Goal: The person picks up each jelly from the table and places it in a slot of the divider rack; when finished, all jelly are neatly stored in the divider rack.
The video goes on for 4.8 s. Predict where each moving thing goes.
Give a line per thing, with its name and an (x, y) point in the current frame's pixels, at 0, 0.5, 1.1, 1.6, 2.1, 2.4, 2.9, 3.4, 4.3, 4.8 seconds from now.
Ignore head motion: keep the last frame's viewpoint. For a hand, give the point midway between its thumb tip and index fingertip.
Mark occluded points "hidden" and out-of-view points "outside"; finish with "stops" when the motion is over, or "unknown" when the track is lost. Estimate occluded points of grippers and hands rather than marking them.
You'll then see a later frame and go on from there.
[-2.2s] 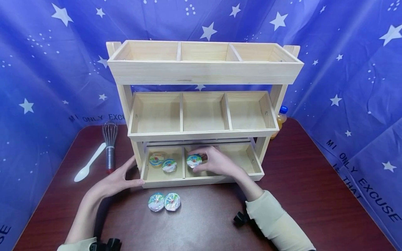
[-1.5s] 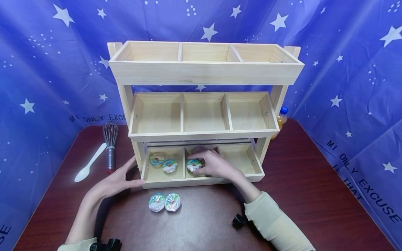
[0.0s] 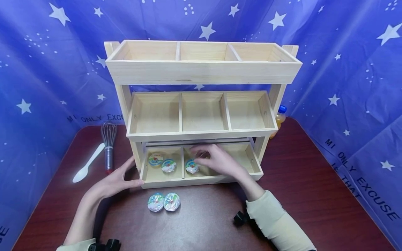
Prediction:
small jelly cup with colorful lid: (171, 202) (171, 202) (171, 202) (171, 202) (173, 204) (173, 204) (173, 204) (175, 203) (200, 171) (213, 157)
right hand: (195, 158) (185, 164) (170, 186) (163, 205) (165, 205) (166, 207) (171, 210) (173, 209) (199, 173) (211, 159)

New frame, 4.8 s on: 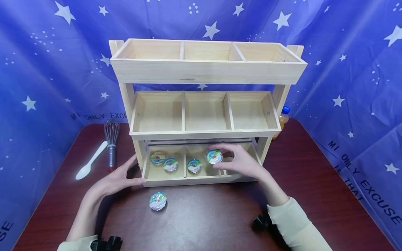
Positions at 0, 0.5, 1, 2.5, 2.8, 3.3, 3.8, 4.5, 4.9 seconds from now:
small jelly cup with colorful lid: (215, 157) (225, 150) (228, 151) (228, 155) stops
right hand: (213, 159) (224, 151) (228, 153) (229, 155) (232, 150) (207, 149) (171, 162) (152, 195) (152, 204)

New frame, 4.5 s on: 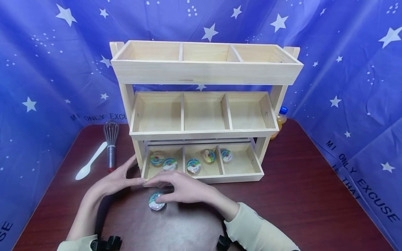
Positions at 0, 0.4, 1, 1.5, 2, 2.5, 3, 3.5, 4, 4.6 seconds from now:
small jelly cup with colorful lid: (156, 202) (156, 202) (157, 202) (158, 202) (160, 200) (172, 187) (192, 176) (216, 166) (237, 160) (241, 161)
right hand: (152, 194) (152, 204) (156, 207) (157, 206) (159, 204) (170, 190) (191, 179) (215, 169) (236, 162) (241, 163)

